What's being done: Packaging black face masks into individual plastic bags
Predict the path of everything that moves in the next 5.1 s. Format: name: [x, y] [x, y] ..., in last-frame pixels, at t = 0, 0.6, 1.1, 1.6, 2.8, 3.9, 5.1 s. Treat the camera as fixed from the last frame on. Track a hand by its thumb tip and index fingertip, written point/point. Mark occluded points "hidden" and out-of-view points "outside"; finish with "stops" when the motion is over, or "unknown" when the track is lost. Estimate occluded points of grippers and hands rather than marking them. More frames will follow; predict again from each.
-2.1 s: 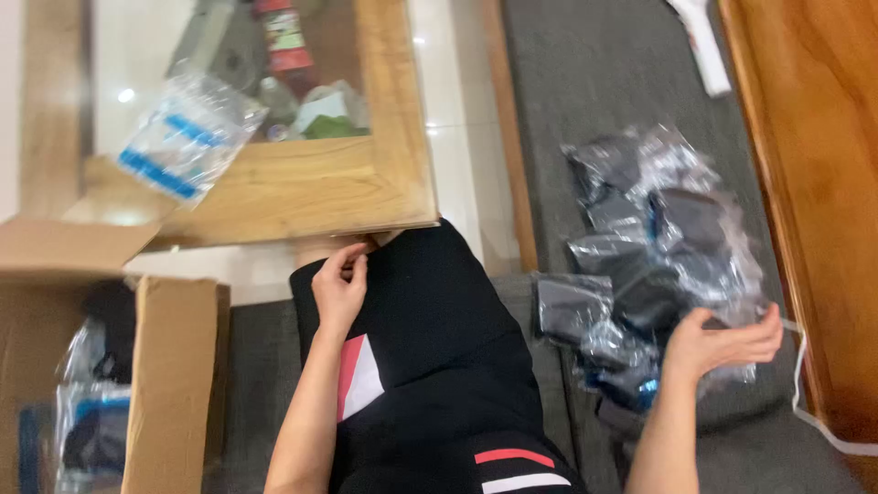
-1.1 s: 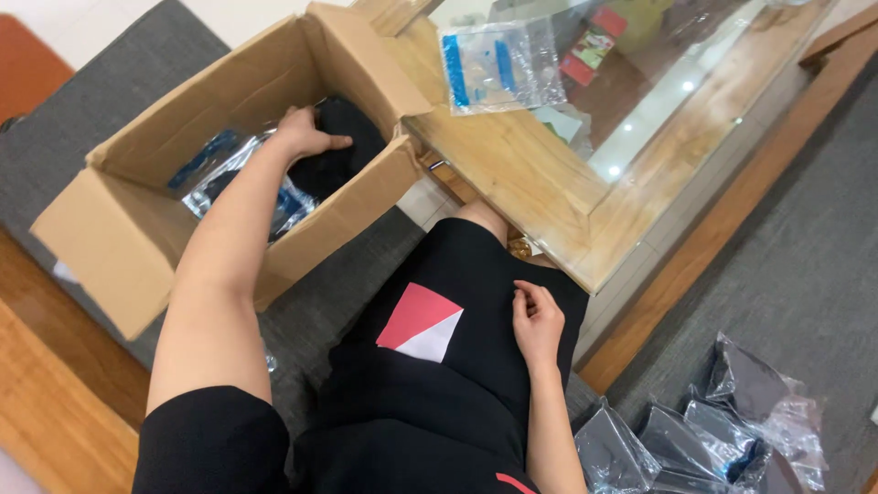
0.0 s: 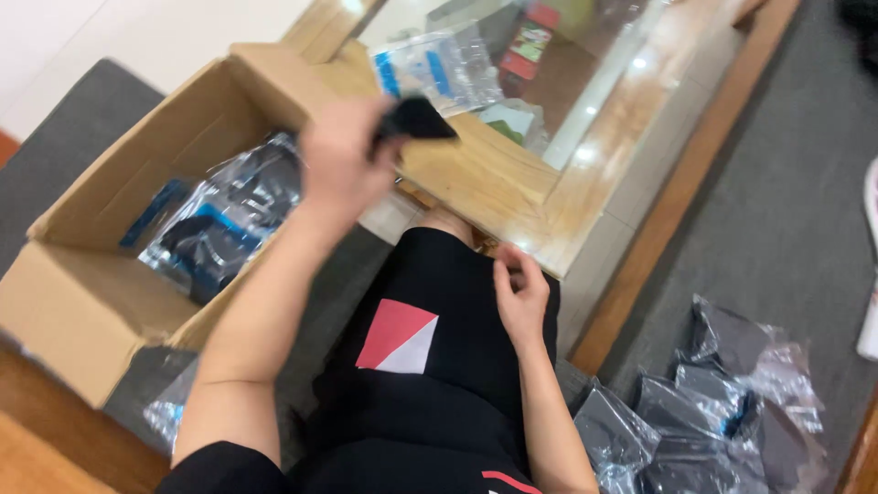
stack of black face masks: [409, 123] [542, 222] [529, 219] [530, 210] [463, 210] [454, 214] [460, 219]
left hand: [397, 142]/[390, 99] [535, 234]/[558, 191] [517, 234]/[552, 192] [513, 225]/[523, 171] [486, 234]/[469, 214] [474, 237]/[463, 216] [482, 243]/[470, 224]
right hand: [501, 262]/[504, 249] [541, 238]/[562, 218] [533, 243]/[547, 215] [543, 234]/[554, 218] [489, 248]/[499, 224] [558, 243]/[586, 231] [497, 247]/[513, 220]

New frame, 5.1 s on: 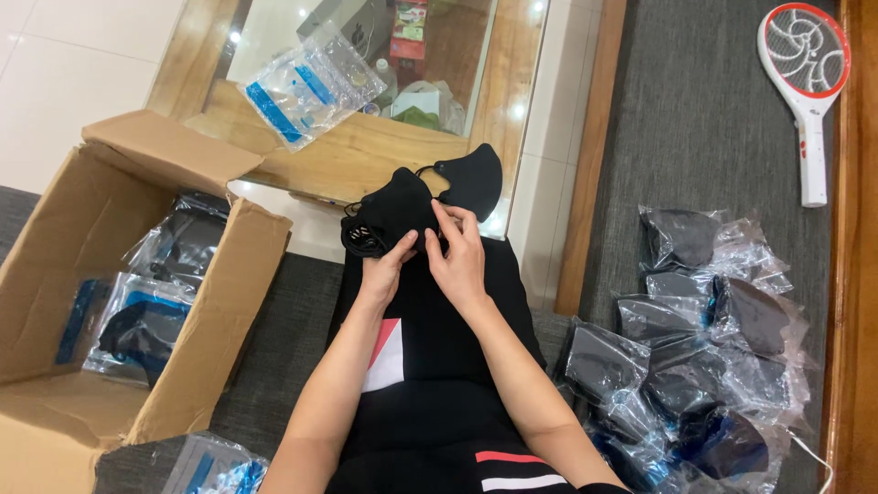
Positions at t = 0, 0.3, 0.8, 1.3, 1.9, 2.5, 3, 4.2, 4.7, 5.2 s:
black face mask: hidden hidden [413, 188] [468, 174] [472, 173] [467, 167] [458, 174] [470, 176] stops
right hand: [429, 231]/[433, 200] [424, 233]/[423, 218] [433, 227]/[430, 221] [482, 203]/[485, 197] [489, 196]/[492, 192] [485, 195]/[489, 189] [480, 199]/[483, 193] [478, 205]/[488, 190] [432, 212]/[439, 180] [429, 209]/[427, 182]

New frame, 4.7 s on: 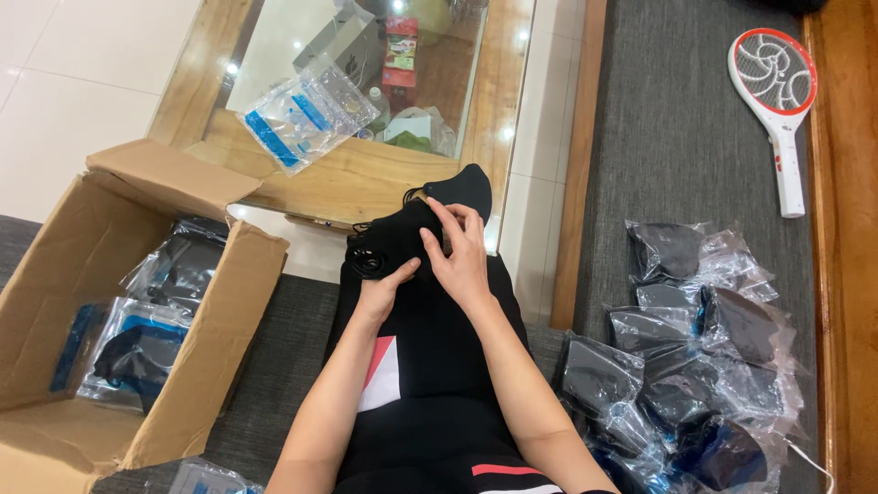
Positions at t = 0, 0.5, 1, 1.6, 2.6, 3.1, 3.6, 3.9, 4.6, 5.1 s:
stack of black face masks: [391, 242] [389, 245] [382, 241] [378, 238] [371, 233] [376, 231] [396, 246] [395, 250] [368, 243] [381, 238]
black face mask: hidden hidden hidden [406, 207] [462, 195] stops
left hand: [423, 259]/[406, 239] [425, 256]/[411, 241] [418, 255]/[404, 241] [409, 253]/[395, 239] [392, 250]/[379, 233] [396, 247]/[384, 234] [426, 256]/[412, 243] [428, 258]/[412, 245] [408, 250]/[395, 238] [413, 253]/[397, 238]
right hand: [424, 230]/[430, 199] [421, 227]/[418, 202] [412, 239]/[414, 231] [424, 238]/[422, 232] [481, 215]/[485, 211] [479, 219]/[487, 205] [424, 229]/[430, 197] [428, 230]/[425, 211] [412, 253]/[407, 245] [433, 238]/[433, 231]

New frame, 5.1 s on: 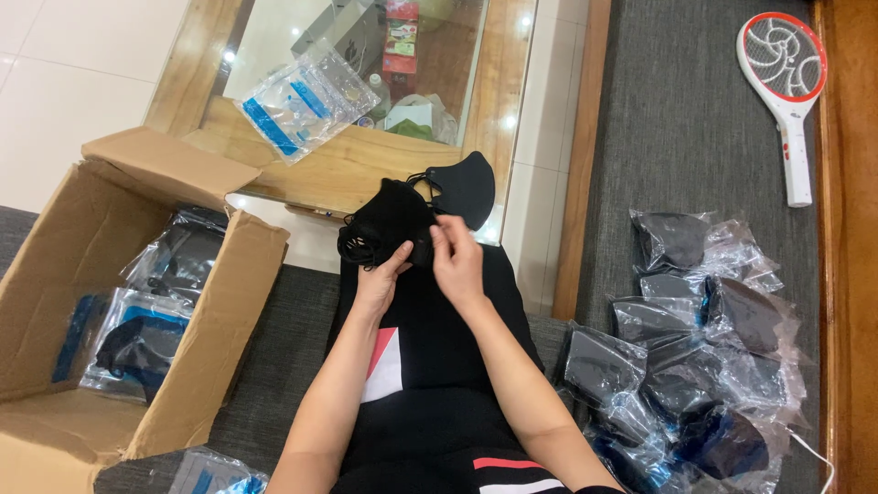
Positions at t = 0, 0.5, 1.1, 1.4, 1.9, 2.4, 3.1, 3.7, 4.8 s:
black face mask: [416, 217] [462, 181] [466, 177] [466, 177] [466, 177] [466, 177] hidden hidden hidden
black face mask: hidden hidden hidden hidden hidden [412, 204] [460, 183] [462, 182] [465, 175]
left hand: [414, 243]/[398, 228] [391, 236]/[378, 223] [414, 242]/[398, 228] [430, 244]/[414, 234] [427, 243]/[415, 233] [414, 246]/[399, 231] [394, 235]/[382, 223] [399, 237]/[384, 221] [426, 248]/[410, 233]
right hand: [434, 228]/[434, 221] [486, 205]/[487, 203] [438, 216]/[446, 197] [424, 222]/[429, 190] [424, 220]/[424, 214] [419, 235]/[421, 227] [477, 203]/[479, 202] [482, 200]/[493, 193] [420, 221]/[421, 212]

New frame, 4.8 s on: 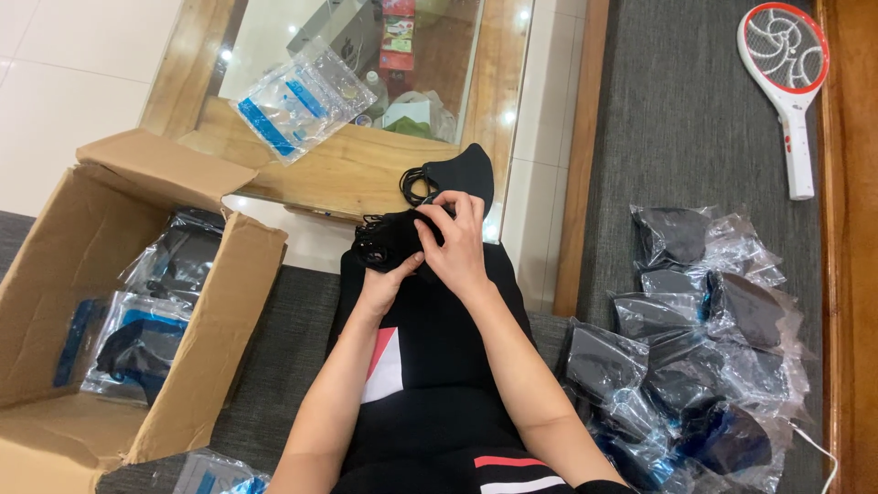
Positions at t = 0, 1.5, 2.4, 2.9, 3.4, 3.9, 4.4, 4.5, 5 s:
stack of black face masks: [388, 240] [377, 226] [391, 231] [393, 239] [390, 241] [366, 240] [376, 232] stops
black face mask: hidden hidden hidden hidden hidden [399, 213] [432, 185] [456, 175] [459, 180]
left hand: [425, 248]/[409, 233] [398, 241]/[382, 221] [418, 244]/[397, 217] [421, 252]/[408, 227] [420, 251]/[408, 229] [409, 239]/[396, 229] [404, 237]/[387, 222] stops
right hand: [417, 221]/[419, 212] [481, 202]/[486, 198] [424, 228]/[432, 197] [425, 226]/[423, 197] [423, 225]/[427, 221] [413, 243]/[408, 236] [454, 209]/[457, 207] [473, 202]/[472, 200] [478, 202]/[491, 192]

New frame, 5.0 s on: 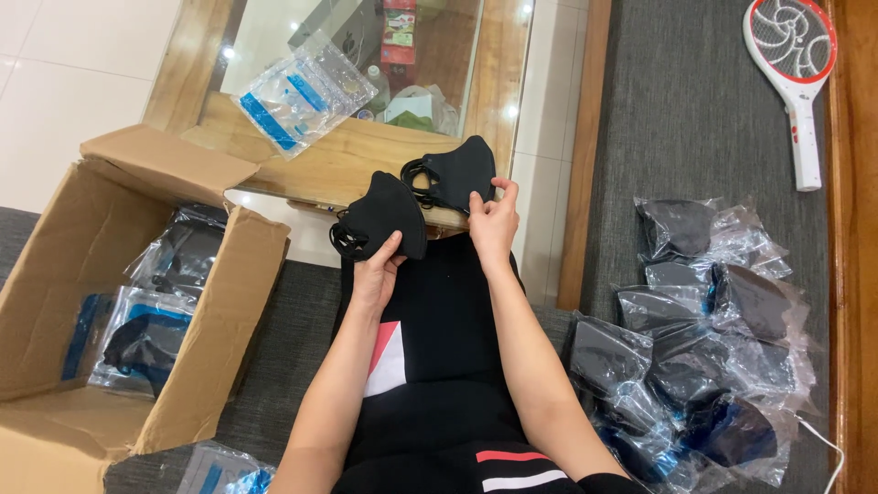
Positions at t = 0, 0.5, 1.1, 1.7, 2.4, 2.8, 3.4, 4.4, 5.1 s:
stack of black face masks: [380, 221] [390, 221] [392, 235] [370, 230] [377, 219] [383, 219] [391, 218] [414, 216] [409, 215]
black face mask: hidden hidden hidden [399, 204] [463, 170] [463, 171] [460, 169] [463, 161] [463, 161]
left hand: [400, 232]/[385, 216] [414, 232]/[397, 216] [430, 241]/[414, 224] [407, 234]/[393, 224] [396, 231]/[382, 217] [405, 232]/[390, 215] [413, 231]/[396, 212] [428, 226]/[416, 217] [436, 230]/[424, 217]
right hand: [479, 196]/[492, 186] [415, 215]/[434, 184] [422, 215]/[421, 203] [411, 234]/[403, 225] [480, 194]/[484, 191] [482, 193]/[495, 179] [477, 191]/[488, 174] [435, 215]/[452, 175] [440, 188]/[441, 174]

